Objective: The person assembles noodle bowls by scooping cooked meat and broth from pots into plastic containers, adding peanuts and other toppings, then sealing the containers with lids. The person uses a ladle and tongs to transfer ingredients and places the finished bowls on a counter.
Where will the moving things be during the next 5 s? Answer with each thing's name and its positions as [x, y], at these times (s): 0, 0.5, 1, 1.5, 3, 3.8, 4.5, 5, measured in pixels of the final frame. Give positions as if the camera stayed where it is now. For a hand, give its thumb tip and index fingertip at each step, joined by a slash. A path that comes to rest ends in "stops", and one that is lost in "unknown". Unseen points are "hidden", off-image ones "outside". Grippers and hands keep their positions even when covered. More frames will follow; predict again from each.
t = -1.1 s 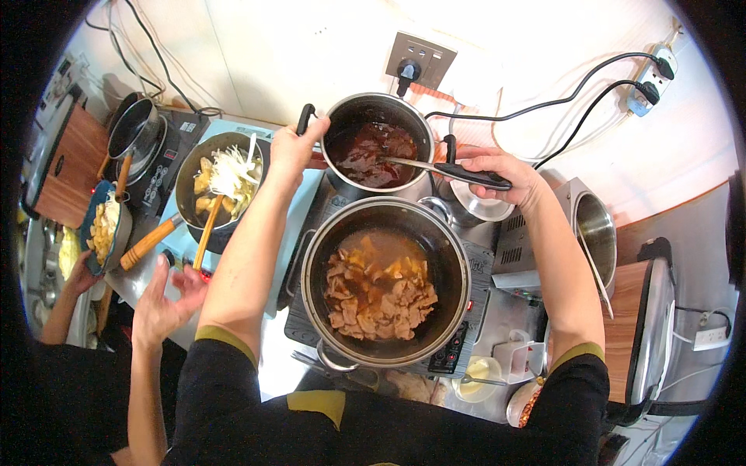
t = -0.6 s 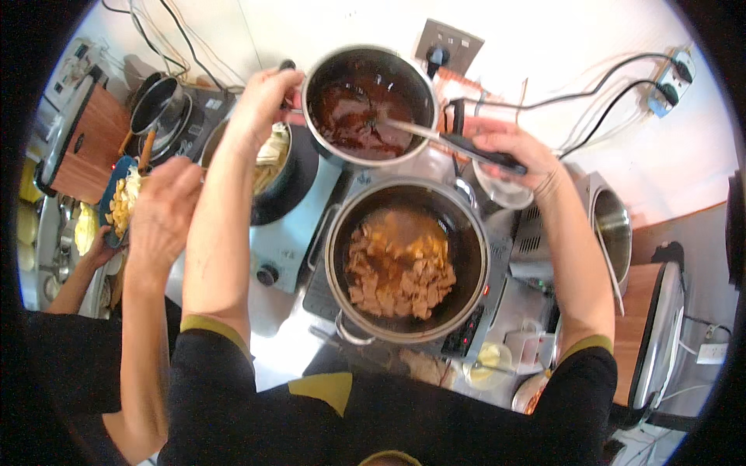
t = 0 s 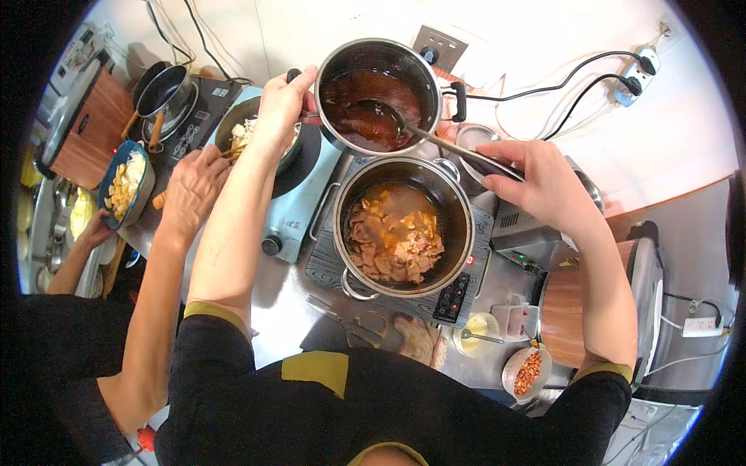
small steel sauce pot with black handles: [378, 97] [380, 101] [380, 105] [396, 107] [387, 111] [386, 114] [375, 104] [378, 109]
steel ladle with black handle: [441, 142] [438, 163] [440, 180] [487, 286] [406, 282] [444, 295] [431, 170] [438, 171]
left hand: [316, 65]/[313, 90] [316, 67]/[316, 96] [315, 77]/[315, 107] [332, 72]/[327, 103] [320, 77]/[319, 97] [322, 85]/[323, 111] [313, 71]/[312, 100] [322, 75]/[318, 109]
right hand: [492, 178]/[485, 160] [484, 167]/[468, 167] [510, 192]/[488, 202] [550, 325]/[531, 307] [452, 288]/[439, 293] [451, 381]/[468, 342] [470, 215]/[461, 193] [508, 194]/[496, 204]

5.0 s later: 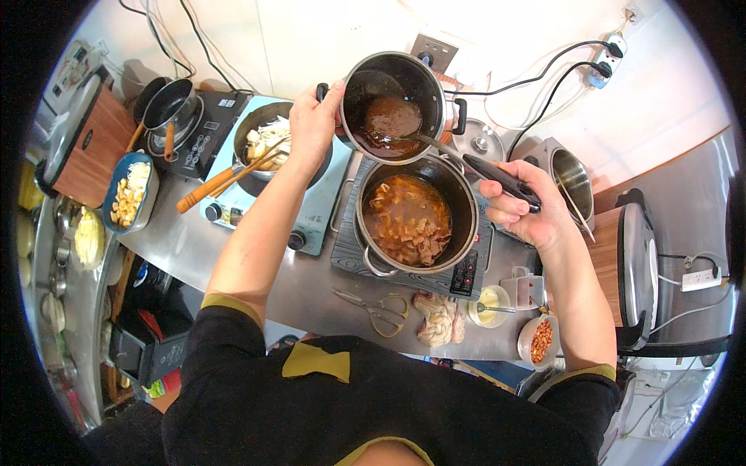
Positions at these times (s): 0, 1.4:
small steel sauce pot with black handles: [392, 107] [361, 122]
steel ladle with black handle: [449, 153] [472, 243]
left hand: [343, 80]/[339, 109] [282, 117]/[292, 137]
right hand: [507, 165]/[499, 173] [514, 261]/[501, 246]

